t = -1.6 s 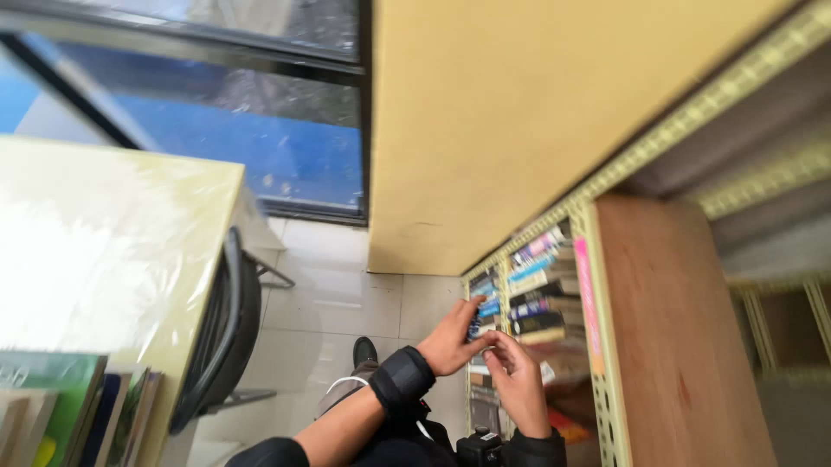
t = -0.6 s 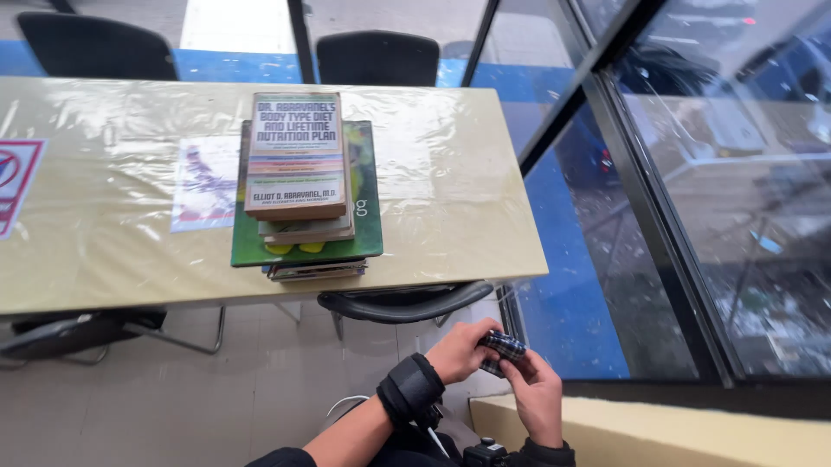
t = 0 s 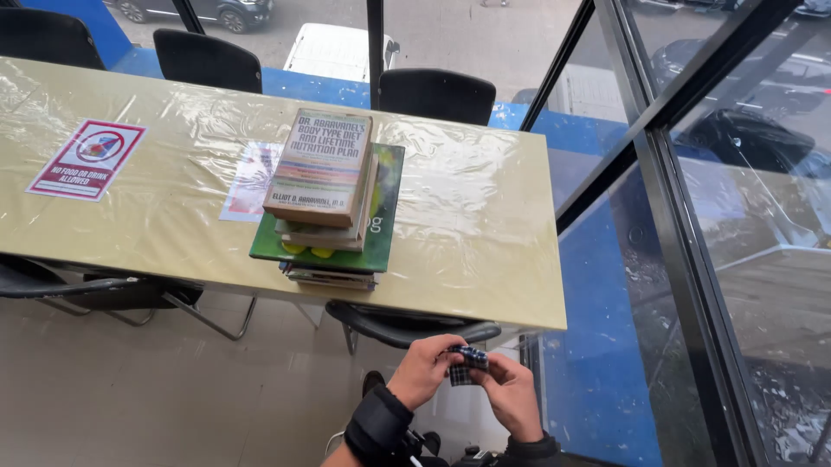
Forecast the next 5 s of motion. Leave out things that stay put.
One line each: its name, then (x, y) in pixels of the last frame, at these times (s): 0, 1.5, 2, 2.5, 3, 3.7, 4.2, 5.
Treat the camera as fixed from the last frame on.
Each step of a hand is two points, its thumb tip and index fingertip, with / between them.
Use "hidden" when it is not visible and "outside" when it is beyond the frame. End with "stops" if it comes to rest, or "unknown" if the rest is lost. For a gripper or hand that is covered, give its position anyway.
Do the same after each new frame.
dark checkered cloth: (466, 363) hidden (404, 277) (501, 292) (573, 284) (562, 298) (531, 284) (482, 264)
white diet paperback book: (319, 165) (332, 212) (340, 217) (418, 270) (506, 232) (465, 262) (473, 276) (473, 276)
left hand: (458, 358)/(462, 346) (341, 271)/(337, 230) (347, 278)/(341, 246) (381, 297)/(390, 277) (498, 259)/(494, 236) (465, 295)/(468, 282) (471, 284)/(472, 271) (454, 300)/(449, 255)
right hand: (474, 372)/(473, 356) (390, 281)/(371, 233) (404, 272)/(414, 215) (508, 287)/(528, 243) (571, 279)/(588, 257) (559, 294)/(565, 288) unknown

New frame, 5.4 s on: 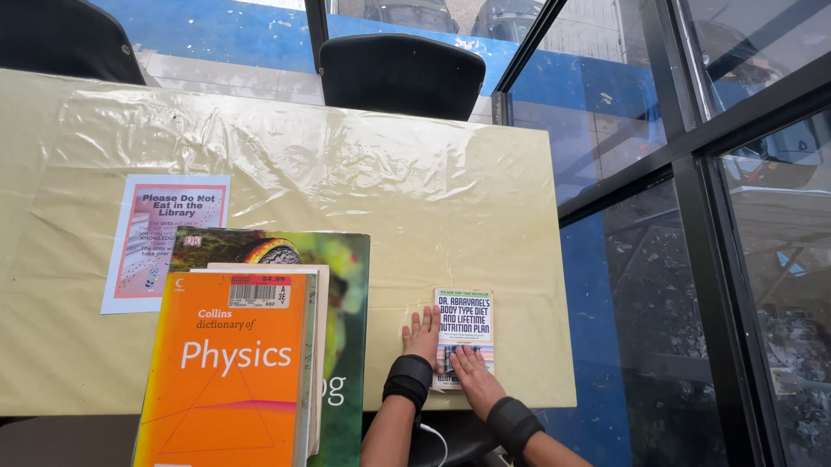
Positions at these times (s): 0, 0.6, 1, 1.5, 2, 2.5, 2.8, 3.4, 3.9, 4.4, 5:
dark checkered cloth: (454, 359) (461, 339) (466, 316) (459, 321) (462, 311) (462, 315) (456, 341) (450, 343) (457, 333) (466, 309) (460, 348)
right hand: (466, 375)/(452, 350) (474, 356)/(457, 332) (473, 328)/(463, 304) (459, 341)/(451, 320) (460, 324)/(451, 306) (466, 329)/(456, 309) (459, 354)/(451, 334) (451, 353)/(443, 338) (458, 348)/(448, 330) (470, 323)/(459, 305) (467, 360)/(453, 347)

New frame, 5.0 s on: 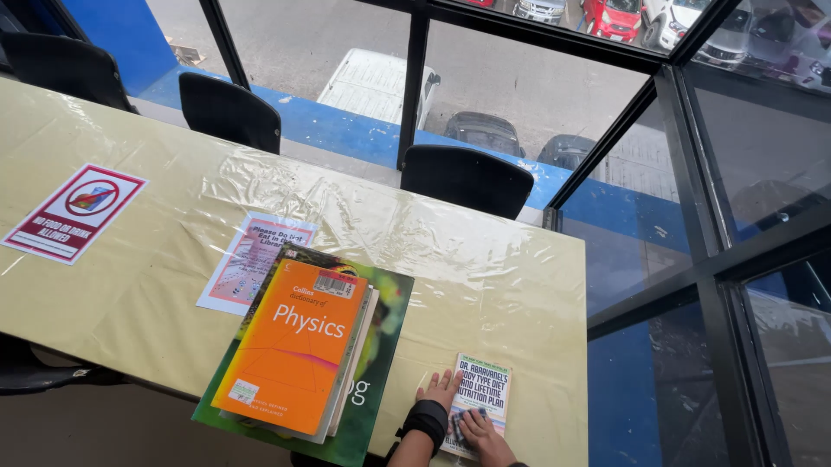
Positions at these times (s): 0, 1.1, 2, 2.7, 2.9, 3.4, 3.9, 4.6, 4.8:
dark checkered cloth: (467, 424) (490, 442) (488, 366) (479, 381) (481, 383) (478, 398) (477, 398) (474, 404) (482, 358)
left hand: (446, 436)/(462, 370) (450, 386)/(462, 367) (445, 414)/(464, 356) (450, 387)/(463, 357) (449, 380)/(461, 357) (450, 383)/(462, 358) (449, 383)/(462, 360) (445, 390)/(461, 360) (445, 412)/(461, 360)
right hand: (474, 439)/(460, 421) (505, 454)/(480, 435) (493, 389)/(482, 366) (484, 392)/(476, 370) (488, 398)/(475, 375) (487, 411)/(473, 388) (484, 406)/(473, 385) (482, 415)/(468, 395) (485, 375)/(473, 354)

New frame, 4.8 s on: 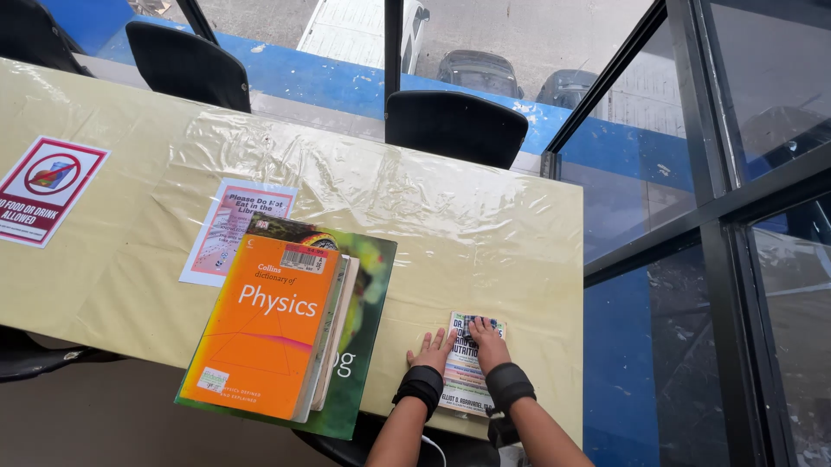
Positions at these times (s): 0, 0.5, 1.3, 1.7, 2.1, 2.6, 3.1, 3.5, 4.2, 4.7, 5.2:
dark checkered cloth: (478, 328) (475, 356) (489, 328) (479, 354) (471, 358) (479, 334) (494, 327) (482, 365) (491, 344) (485, 364) (514, 331)
left hand: (442, 383)/(456, 331) (440, 386)/(456, 331) (442, 385)/(457, 330) (441, 385)/(458, 331) (442, 385)/(459, 330) (441, 383)/(458, 329) (443, 383)/(460, 329) (443, 383)/(461, 328) (445, 381)/(461, 327) (447, 377)/(463, 325) (473, 376)/(482, 343)
right hand: (481, 345)/(469, 325) (480, 371)/(468, 350) (495, 342)/(482, 324) (486, 370)/(470, 350) (477, 372)/(465, 349) (485, 352)/(473, 331) (496, 343)/(485, 323) (488, 380)/(474, 358) (493, 363)/(479, 343) (494, 379)/(479, 359) (510, 339)/(509, 329)

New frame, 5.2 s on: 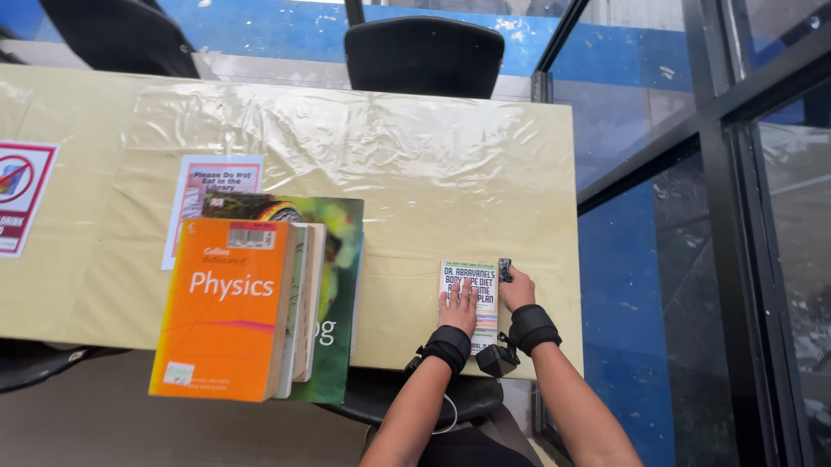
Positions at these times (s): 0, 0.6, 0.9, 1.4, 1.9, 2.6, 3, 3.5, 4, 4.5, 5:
dark checkered cloth: (505, 270) (493, 263) (490, 314) (491, 275) (493, 304) (488, 344) (488, 316) (473, 249) (445, 250) (432, 251) (433, 294)
left hand: (471, 317)/(476, 285) (457, 346)/(464, 282) (453, 347)/(461, 284) (451, 346)/(460, 283) (452, 344)/(462, 283) (457, 306)/(460, 287) (448, 342)/(459, 285) (452, 346)/(463, 282) (453, 342)/(462, 283) (460, 323)/(460, 299) (422, 302)/(423, 305)
right hand: (502, 278)/(500, 268) (491, 274)/(492, 272) (490, 317)/(489, 314) (489, 284)/(488, 280) (492, 314)/(489, 309) (488, 346)/(485, 342) (489, 322)/(487, 319) (481, 251)/(477, 248) (455, 261)/(448, 253) (436, 268)/(434, 269) (436, 294)/(430, 296)

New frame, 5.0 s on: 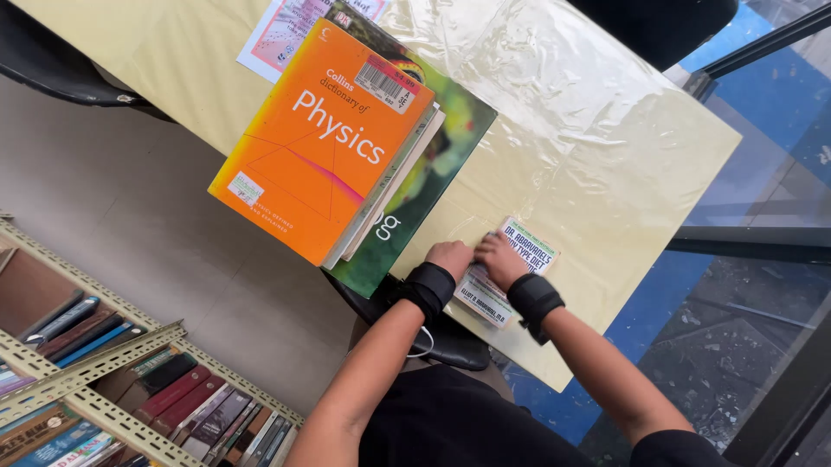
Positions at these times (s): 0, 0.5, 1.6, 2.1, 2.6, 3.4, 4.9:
dark checkered cloth: (478, 258) (479, 240) (480, 249) (476, 258) (483, 246) (498, 215) (505, 270)
left hand: (462, 259)/(460, 261) (465, 240)/(467, 235) (476, 256)/(483, 244) (471, 267)/(482, 260) (479, 257)/(490, 248) (498, 226)/(504, 213) (497, 263)/(504, 256)
right hand: (483, 262)/(474, 259) (491, 255)/(505, 227) (487, 290)/(508, 237) (491, 287)/(514, 234) (492, 288)/(516, 235) (490, 292)/(513, 239) (500, 281)/(515, 255)

